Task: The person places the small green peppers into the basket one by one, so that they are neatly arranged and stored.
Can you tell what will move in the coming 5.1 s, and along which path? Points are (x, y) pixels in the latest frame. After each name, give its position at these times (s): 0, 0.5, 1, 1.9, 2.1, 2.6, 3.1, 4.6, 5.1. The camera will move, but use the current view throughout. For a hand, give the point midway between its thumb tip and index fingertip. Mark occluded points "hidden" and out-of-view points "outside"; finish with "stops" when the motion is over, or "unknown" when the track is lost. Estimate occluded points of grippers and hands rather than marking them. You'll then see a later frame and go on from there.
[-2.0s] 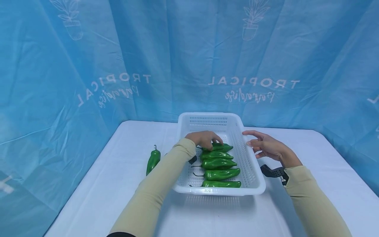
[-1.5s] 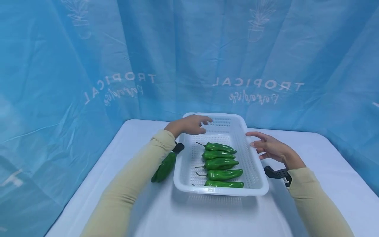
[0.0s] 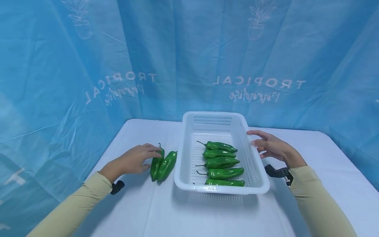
small green pepper: (156, 165) (153, 164) (148, 168) (139, 174) (137, 174) (136, 176) (136, 171) (153, 137) (172, 127)
left hand: (155, 163) (152, 165) (146, 166) (143, 171) (141, 173) (140, 177) (141, 172) (155, 139) (174, 128)

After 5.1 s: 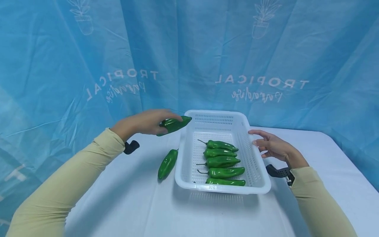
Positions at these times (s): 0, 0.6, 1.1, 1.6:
small green pepper: (174, 125) (206, 127) (214, 129) (219, 129)
left hand: (176, 126) (210, 129) (217, 130) (222, 130)

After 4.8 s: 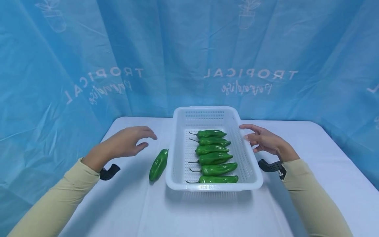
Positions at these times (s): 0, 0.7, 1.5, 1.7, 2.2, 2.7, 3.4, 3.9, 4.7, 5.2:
small green pepper: (158, 165) (158, 165) (154, 167) (152, 168) (149, 172) (147, 174) (147, 174) (148, 174) (139, 164) (137, 156)
left hand: (153, 143) (153, 158) (156, 164) (154, 167) (157, 169) (158, 169) (158, 170) (157, 169) (148, 160) (145, 152)

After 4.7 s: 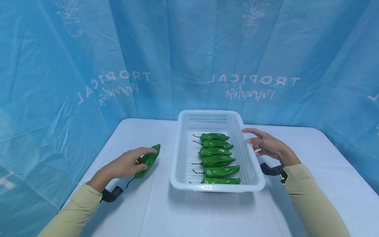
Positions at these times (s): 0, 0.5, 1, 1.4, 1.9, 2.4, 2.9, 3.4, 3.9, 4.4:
small green pepper: (146, 162) (145, 154) (149, 127) (167, 115) (192, 114) (205, 118) (210, 124) (213, 128) stops
left hand: (152, 160) (150, 152) (154, 125) (172, 112) (195, 111) (207, 117) (212, 122) (213, 126) stops

